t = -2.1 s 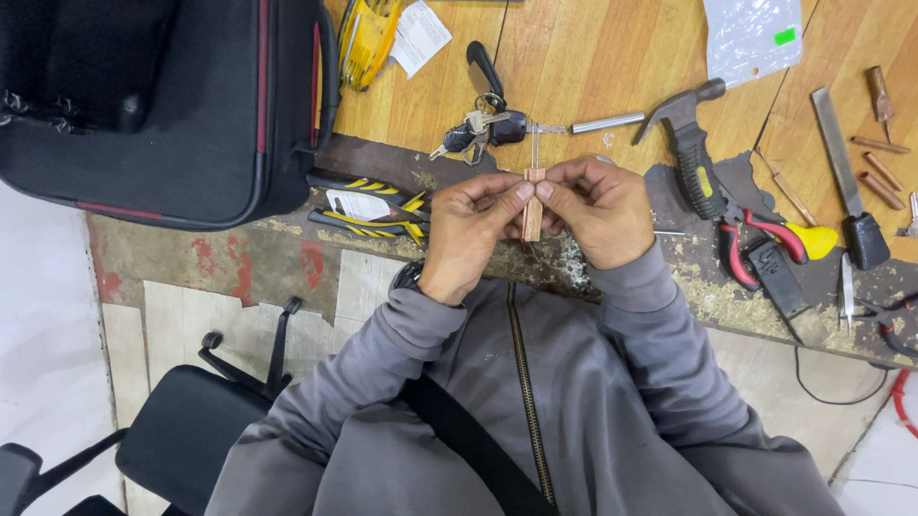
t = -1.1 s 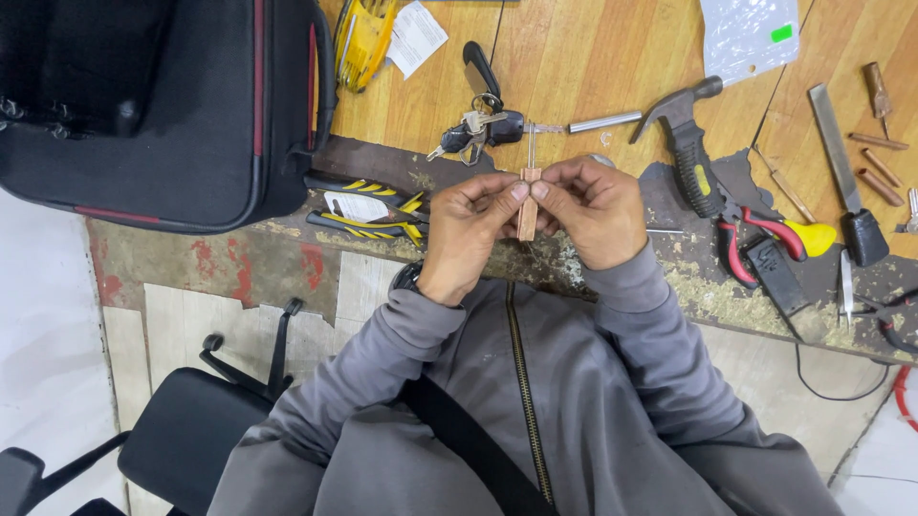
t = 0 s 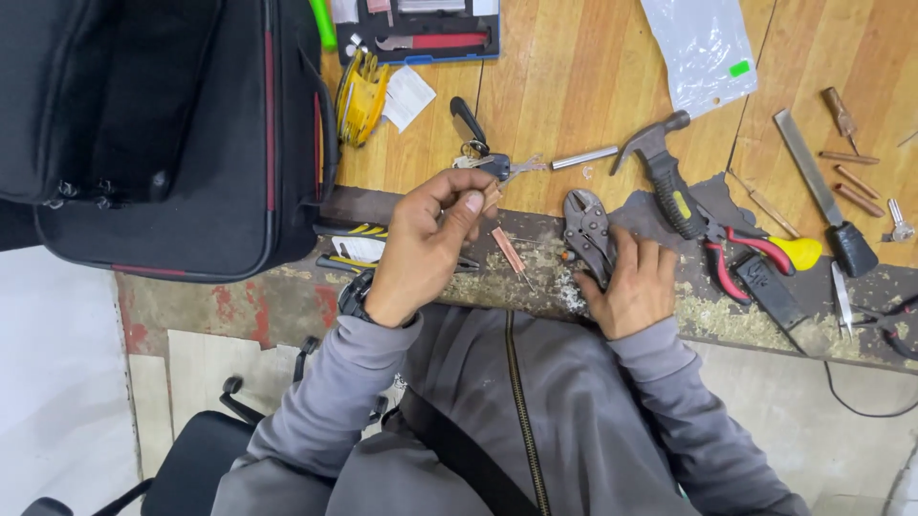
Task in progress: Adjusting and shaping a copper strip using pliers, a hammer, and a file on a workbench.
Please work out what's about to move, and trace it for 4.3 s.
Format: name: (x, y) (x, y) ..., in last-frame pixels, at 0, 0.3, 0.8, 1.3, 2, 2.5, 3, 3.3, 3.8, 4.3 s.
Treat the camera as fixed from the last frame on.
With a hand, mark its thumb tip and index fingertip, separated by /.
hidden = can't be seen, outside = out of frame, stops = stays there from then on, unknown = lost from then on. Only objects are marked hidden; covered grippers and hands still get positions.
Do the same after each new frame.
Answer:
copper-handled pick: (492, 193) (482, 181) (496, 177) (498, 177) (497, 176) (497, 176) (492, 177) (489, 178) (486, 187) (476, 186)
steel locking pliers: (591, 239) (591, 239) (591, 239) (591, 239) (591, 239) (591, 239) (593, 242) (591, 242) (586, 265) (600, 256)
left hand: (472, 194)/(491, 185) (461, 176)/(487, 166) (480, 175)/(503, 168) (481, 178)/(504, 171) (482, 177)/(505, 170) (483, 178)/(504, 169) (479, 180)/(498, 172) (478, 181)/(497, 173) (472, 191)/(491, 185) (467, 192)/(491, 181)
right hand: (578, 281)/(616, 228) (580, 279)/(619, 229) (582, 281)/(620, 235) (585, 280)/(620, 237) (585, 279)/(621, 238) (585, 280)/(621, 239) (586, 280)/(623, 241) (585, 281)/(621, 247) (592, 289)/(597, 267) (610, 288)/(608, 269)

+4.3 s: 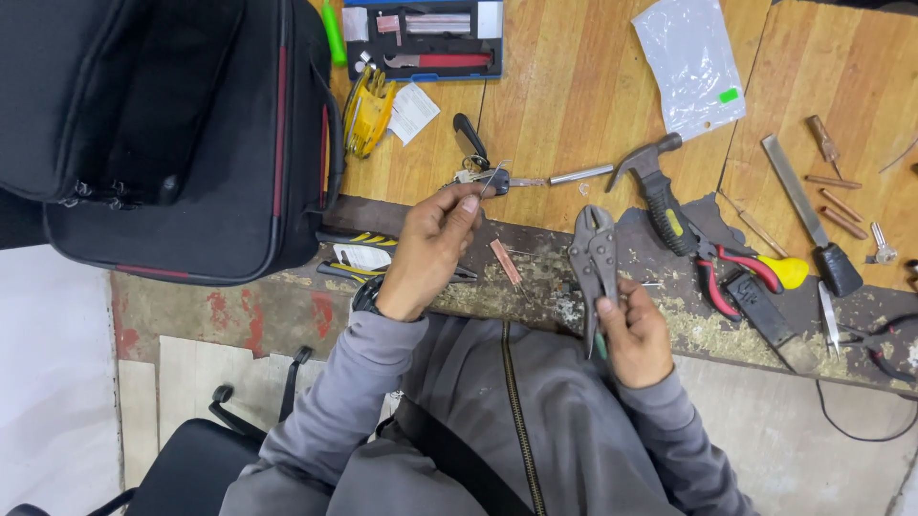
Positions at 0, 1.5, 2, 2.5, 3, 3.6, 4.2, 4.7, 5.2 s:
copper-handled pick: (478, 198) (465, 245) (500, 229) (513, 219) stops
copper-handled pick: hidden (476, 252) (516, 244) (524, 235) (518, 231) (517, 223) (517, 214) hidden hidden
copper-handled pick: (506, 262) (493, 272) (566, 250) (532, 223) (515, 217) stops
steel locking pliers: (595, 267) (577, 220) stops
left hand: (469, 203)/(493, 194) (472, 237)/(479, 227) (503, 226)/(506, 215) (522, 212)/(518, 199) (519, 210)/(513, 197) (521, 213)/(516, 201) (520, 212)/(515, 199) (524, 213)/(518, 201) (527, 216)/(518, 204)
right hand: (605, 301)/(603, 282) (505, 277)/(515, 242) (574, 243)/(580, 224) (539, 227)/(547, 222) (526, 226)/(531, 214) (520, 231)/(531, 218) (519, 231)/(530, 219) (523, 229)/(532, 218) (520, 229)/(524, 218)

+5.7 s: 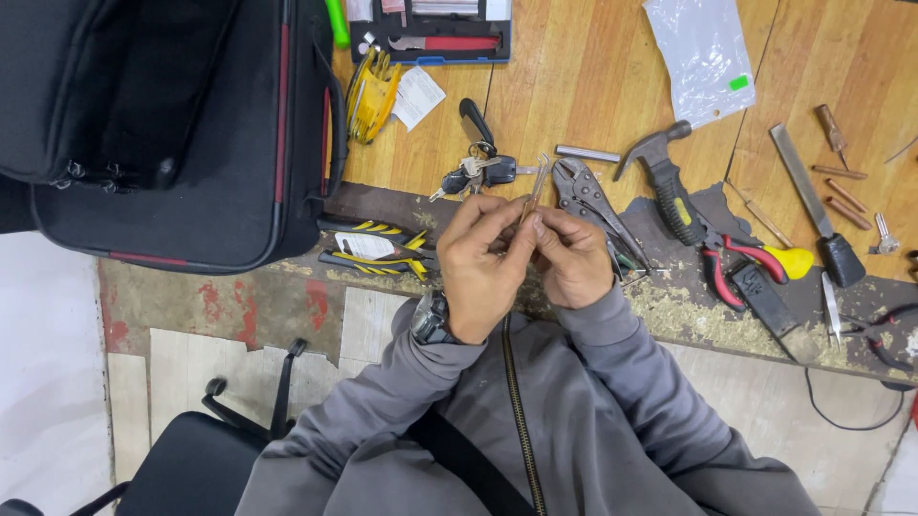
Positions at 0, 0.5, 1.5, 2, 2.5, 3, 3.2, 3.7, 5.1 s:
copper-handled pick: (528, 209) (527, 209) (525, 210) (523, 208) (513, 215) (514, 218) (513, 220) (512, 221) (516, 239)
copper-handled pick: (535, 209) (534, 209) (532, 210) (531, 207) (532, 215) (532, 218) (531, 220) (529, 219) (545, 228)
left hand: (531, 215)/(523, 196) (532, 212)/(524, 196) (531, 214)/(524, 197) (534, 213)/(524, 194) (527, 211)/(524, 199) (531, 214)/(528, 201) (528, 214)/(525, 201) (524, 214)/(521, 204) (485, 190)/(485, 170)
right hand: (529, 217)/(524, 208) (531, 217)/(524, 208) (535, 217)/(528, 207) (533, 218)/(527, 209) (528, 227)/(533, 216) (525, 231)/(531, 222) (526, 230)/(530, 223) (526, 229)/(528, 220) (548, 225)/(554, 222)

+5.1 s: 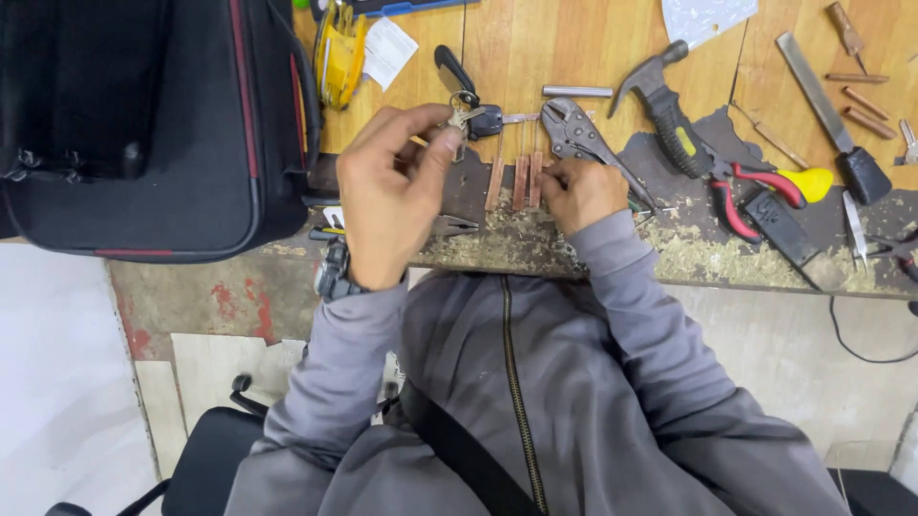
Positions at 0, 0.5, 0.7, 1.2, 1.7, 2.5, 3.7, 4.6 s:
copper-handled pick: (495, 183) (495, 172) (498, 171) (496, 168) (492, 152) (534, 78) (532, 103) (505, 67)
copper-handled pick: (519, 182) (513, 182) (509, 182) (503, 169) (503, 161) hidden hidden hidden
copper-handled pick: (535, 178) (525, 177) (521, 178) (511, 170) (515, 158) (551, 51) stops
left hand: (455, 132)/(451, 109) (498, 191)/(485, 170) (496, 188)/(489, 168) (495, 186)/(487, 166) (503, 154)/(503, 138) (531, 73)/(525, 58) (533, 89)/(530, 75) (520, 56)/(506, 51)
right hand: (539, 176)/(546, 172) (524, 187)/(537, 177) (522, 187)/(532, 179) (504, 187)/(515, 182) (514, 166)/(522, 158) (549, 79)/(551, 73) (529, 104)/(540, 95) outside/(917, 227)

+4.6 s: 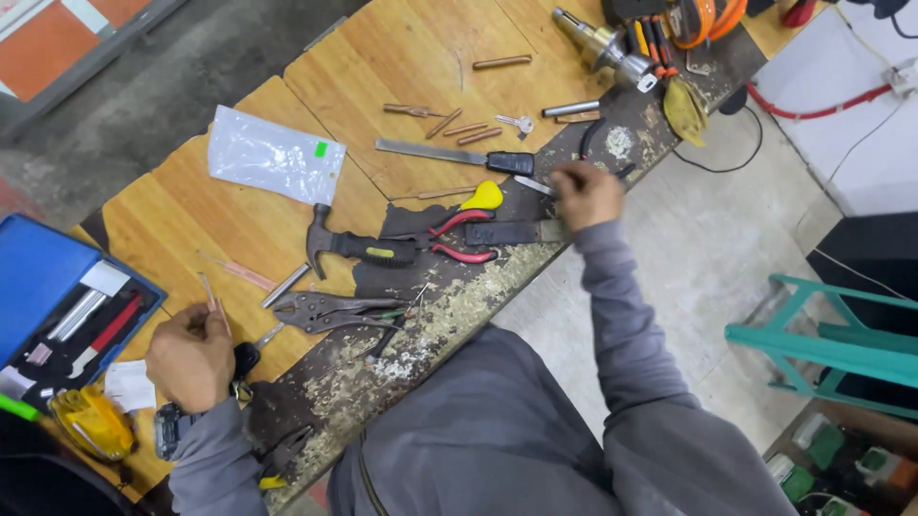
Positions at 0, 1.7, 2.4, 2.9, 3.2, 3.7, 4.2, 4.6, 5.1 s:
thin brass-handled pick: (445, 192) (424, 189) (336, 367) (272, 407) (262, 403) (254, 405) (293, 419) (297, 421) (285, 408)
right hand: (553, 174)/(552, 169) (427, 192)/(427, 187) (304, 375)/(298, 379) (263, 410)/(260, 412) (255, 405)/(252, 406) (251, 408)/(246, 407) (293, 411)/(289, 400) (298, 413)/(291, 399) (299, 408)/(295, 389)

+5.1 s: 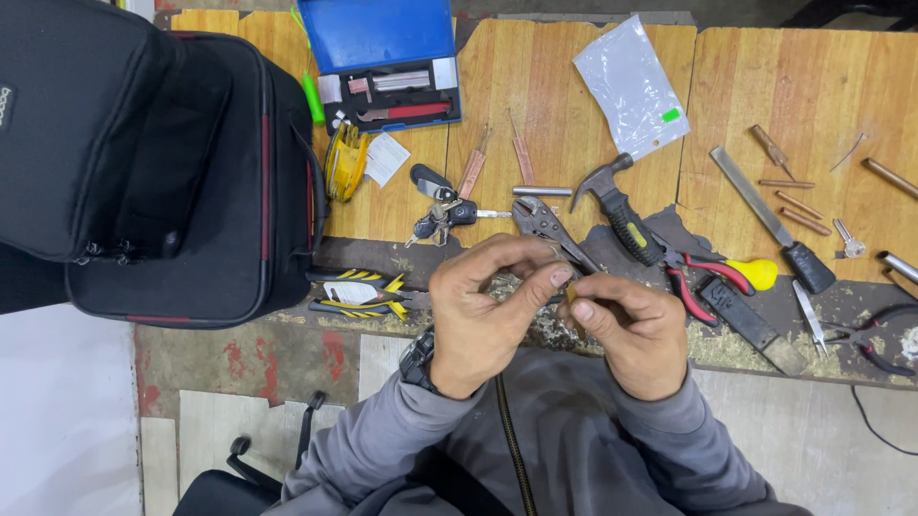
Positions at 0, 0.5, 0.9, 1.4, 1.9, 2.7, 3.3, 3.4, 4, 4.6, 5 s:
thin brass-handled pick: (571, 297) (571, 294) (572, 308) (572, 315) (570, 314) (565, 317) (566, 301) stops
left hand: (566, 268)/(554, 248) (563, 267)/(553, 247) (558, 262)/(550, 243) (559, 263)/(551, 241) (556, 262)/(548, 237) (551, 264)/(538, 236) (544, 266)/(539, 237) (546, 266)/(540, 237) (548, 266)/(542, 241) (559, 276)/(552, 246) (564, 279)/(558, 249)
right hand: (572, 305)/(575, 288) (573, 304)/(576, 286) (573, 308)/(569, 291) (577, 312)/(563, 298) (578, 311)/(558, 297) (572, 307)/(550, 299) (574, 302)/(549, 305) (572, 302)/(550, 309) (560, 310)/(545, 310) (555, 313)/(545, 311) (577, 286)/(560, 319)

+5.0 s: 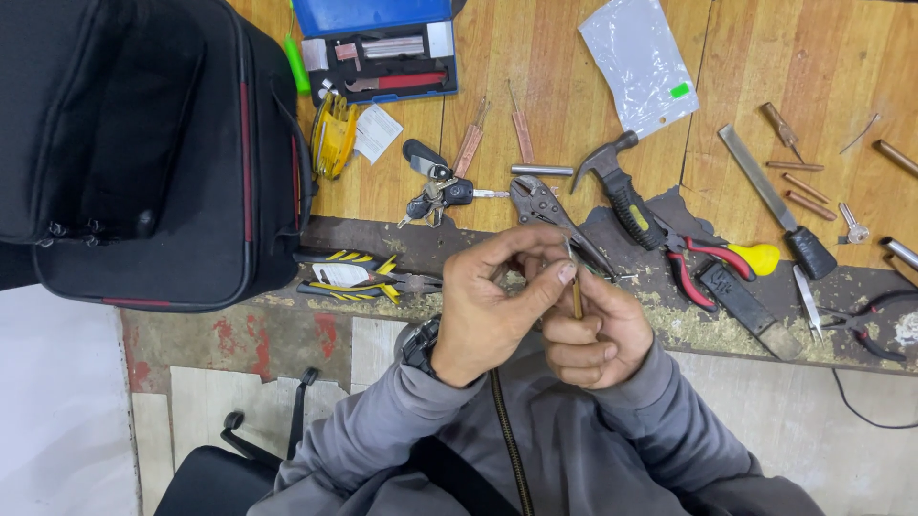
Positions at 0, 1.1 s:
thin brass-handled pick: (577, 292) (575, 197)
left hand: (571, 265)/(566, 232) (462, 204)/(463, 196)
right hand: (581, 270)/(564, 305) (567, 209)/(568, 204)

